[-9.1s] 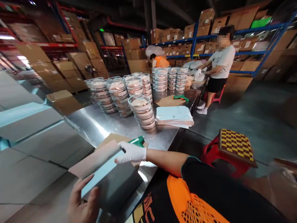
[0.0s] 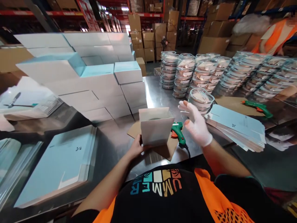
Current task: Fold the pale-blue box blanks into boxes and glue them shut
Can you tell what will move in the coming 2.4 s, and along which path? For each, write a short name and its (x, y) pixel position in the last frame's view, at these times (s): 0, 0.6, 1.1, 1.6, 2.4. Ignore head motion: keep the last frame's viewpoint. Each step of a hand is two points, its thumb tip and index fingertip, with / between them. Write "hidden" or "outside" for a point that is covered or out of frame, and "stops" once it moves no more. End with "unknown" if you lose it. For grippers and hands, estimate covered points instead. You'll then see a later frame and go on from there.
green hot glue gun: (178, 131) (178, 131) (175, 125) (170, 131) (177, 130)
pale-blue cardboard box: (156, 130) (151, 134) (142, 132) (156, 133) (154, 134)
left hand: (151, 146)/(146, 134) (148, 141)/(141, 129) (131, 130)/(128, 125) (153, 131)/(147, 124) (143, 128)/(142, 123)
right hand: (177, 122)/(176, 104) (162, 122)/(164, 114) (178, 133)/(177, 129) (171, 137)/(170, 136) unknown

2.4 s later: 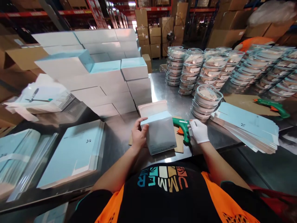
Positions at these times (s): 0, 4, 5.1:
green hot glue gun: (182, 127) (182, 127) (195, 116)
pale-blue cardboard box: (159, 131) (100, 60) (100, 60)
pale-blue cardboard box: hidden (153, 121) (154, 133)
left hand: (148, 124)/(147, 120) (153, 132)/(132, 115) (142, 118)/(140, 114)

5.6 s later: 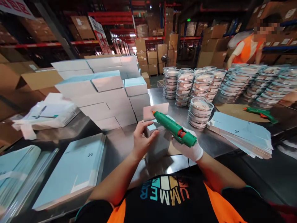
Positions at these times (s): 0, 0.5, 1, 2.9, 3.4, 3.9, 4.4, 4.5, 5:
green hot glue gun: (174, 129) (186, 121) (189, 145) (189, 145) (189, 145) (175, 136) (192, 125) (181, 133) (180, 126)
pale-blue cardboard box: (158, 136) (159, 137) (166, 143) (162, 145) (153, 144) (153, 140) (153, 136) (154, 136) (157, 137)
left hand: (157, 130)/(152, 124) (153, 129)/(149, 124) (158, 132)/(156, 126) (155, 159)/(152, 150) unknown
right hand: (172, 136)/(174, 139) (179, 125)/(180, 128) (176, 122)/(173, 117) (173, 126)/(175, 114) (158, 145)/(158, 136) (173, 144)/(177, 138) (182, 137)/(179, 132) (177, 139)/(175, 139) (175, 134)/(180, 137)

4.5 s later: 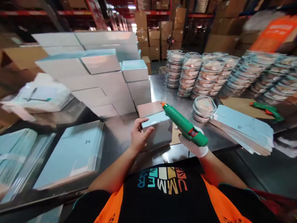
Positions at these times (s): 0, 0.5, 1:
green hot glue gun: (184, 126) (184, 118) (180, 129)
right hand: (179, 132)/(177, 131) (177, 126)/(182, 130) (180, 117)/(179, 115)

